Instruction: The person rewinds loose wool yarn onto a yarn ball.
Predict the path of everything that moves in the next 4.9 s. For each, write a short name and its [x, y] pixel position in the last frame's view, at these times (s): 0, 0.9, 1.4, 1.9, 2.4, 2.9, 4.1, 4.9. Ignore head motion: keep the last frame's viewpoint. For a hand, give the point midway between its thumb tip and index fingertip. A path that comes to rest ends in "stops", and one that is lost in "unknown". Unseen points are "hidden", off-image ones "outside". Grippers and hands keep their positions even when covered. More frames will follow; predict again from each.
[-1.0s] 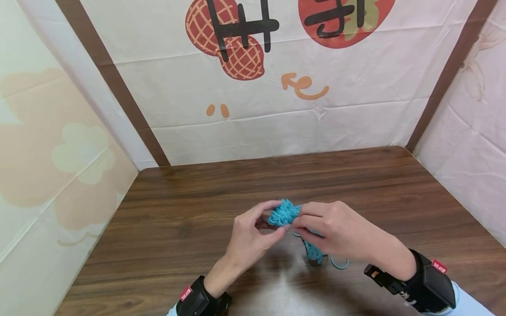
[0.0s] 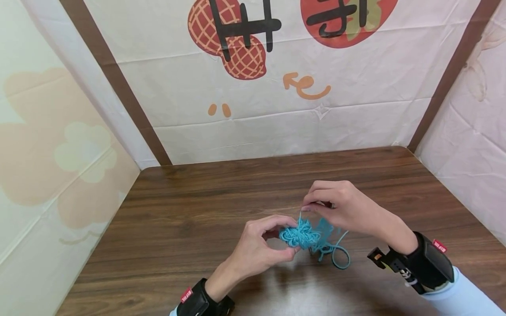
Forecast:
turquoise yarn ball: [300, 236] [302, 239] [274, 199] [270, 199] [283, 213] [291, 227] [300, 242] [283, 215]
loose turquoise yarn: [328, 242] [332, 234] [328, 237] [318, 251] [319, 249] [321, 242] [327, 240] [322, 240]
left hand: [287, 239] [288, 242] [262, 204] [259, 201] [275, 216] [282, 227] [288, 245] [268, 220]
right hand: [295, 211] [307, 190] [305, 204] [288, 241] [287, 231] [287, 218] [295, 200] [300, 199]

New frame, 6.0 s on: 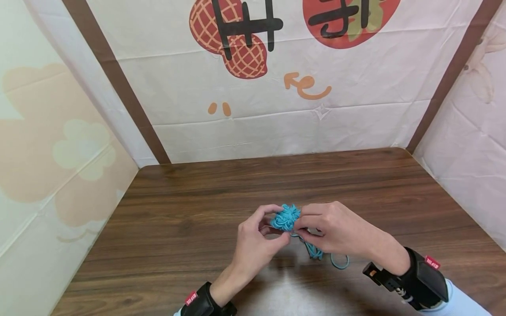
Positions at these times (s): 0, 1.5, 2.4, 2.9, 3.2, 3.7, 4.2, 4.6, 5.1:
turquoise yarn ball: [285, 218] [301, 239] [280, 201] [271, 194] [282, 207] [291, 222] [299, 225] [301, 229] [275, 200]
loose turquoise yarn: [317, 250] [331, 242] [320, 244] [317, 251] [317, 252] [321, 247] [326, 245] [329, 241] [316, 247]
left hand: [276, 221] [286, 242] [266, 207] [259, 198] [271, 210] [281, 223] [284, 229] [284, 231] [263, 204]
right hand: [287, 233] [297, 205] [288, 210] [279, 232] [281, 233] [289, 223] [294, 210] [299, 198] [290, 231]

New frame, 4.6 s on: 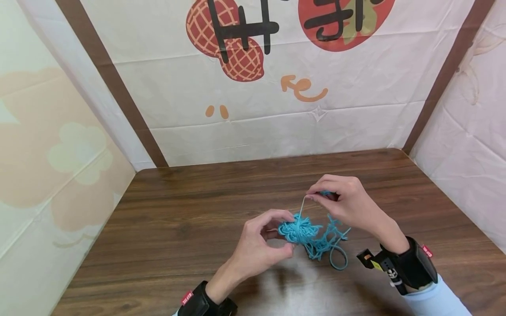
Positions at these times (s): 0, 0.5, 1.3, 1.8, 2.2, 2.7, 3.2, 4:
turquoise yarn ball: [300, 230] [273, 202] [288, 222] [296, 227] [299, 230] [281, 209] [269, 200] [284, 221]
loose turquoise yarn: [327, 241] [314, 247] [314, 250] [321, 243] [323, 241] [320, 243] [314, 250] [312, 254]
left hand: [282, 232] [261, 206] [279, 225] [282, 230] [284, 232] [267, 212] [256, 204] [276, 224]
right hand: [297, 199] [289, 232] [285, 234] [291, 210] [295, 197] [292, 210] [280, 232] [279, 237]

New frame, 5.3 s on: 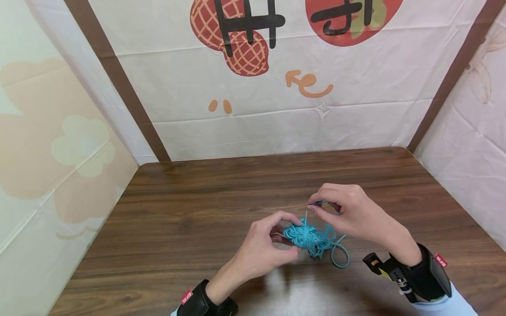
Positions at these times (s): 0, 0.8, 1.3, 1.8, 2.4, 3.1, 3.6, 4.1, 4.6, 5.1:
turquoise yarn ball: [302, 235] [306, 238] [288, 212] [274, 200] [287, 216] [293, 226] [299, 231] [302, 234] [305, 238] [306, 240]
loose turquoise yarn: [328, 244] [335, 236] [325, 239] [316, 246] [319, 248] [319, 247] [325, 244] [328, 241] [334, 238] [336, 234]
left hand: [289, 237] [291, 239] [273, 217] [261, 205] [276, 219] [284, 230] [286, 233] [287, 237] [289, 241] [290, 242]
right hand: [301, 210] [312, 194] [308, 197] [290, 234] [291, 240] [292, 231] [297, 218] [302, 207] [309, 196] [316, 189]

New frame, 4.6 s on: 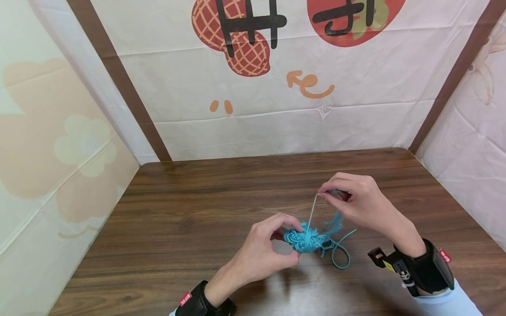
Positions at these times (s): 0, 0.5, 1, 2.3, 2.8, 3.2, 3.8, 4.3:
turquoise yarn ball: [305, 239] [306, 241] [292, 218] [291, 227] [299, 235] [305, 245] stops
loose turquoise yarn: [334, 239] [336, 235] [330, 240] [319, 253] [323, 251] [330, 253] [335, 242] [339, 236]
left hand: [289, 242] [290, 243] [277, 223] [283, 233] [288, 237] [292, 243] [293, 247] [292, 247]
right hand: [310, 197] [317, 190] [309, 208] [292, 238] [295, 237] [296, 236] [307, 211] [315, 199]

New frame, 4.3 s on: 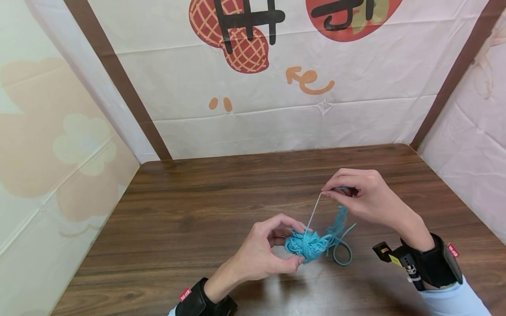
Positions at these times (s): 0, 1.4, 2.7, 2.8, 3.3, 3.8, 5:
turquoise yarn ball: [306, 245] [299, 217] [306, 236] [306, 239] [296, 209] [275, 169] [288, 210]
loose turquoise yarn: [338, 233] [322, 248] [336, 249] [339, 245] [329, 235] [328, 237] [325, 223]
left hand: [291, 245] [282, 227] [289, 236] [290, 240] [280, 213] [261, 174] [274, 213]
right hand: [314, 196] [297, 245] [305, 224] [305, 219] [294, 192] [281, 193] [287, 195]

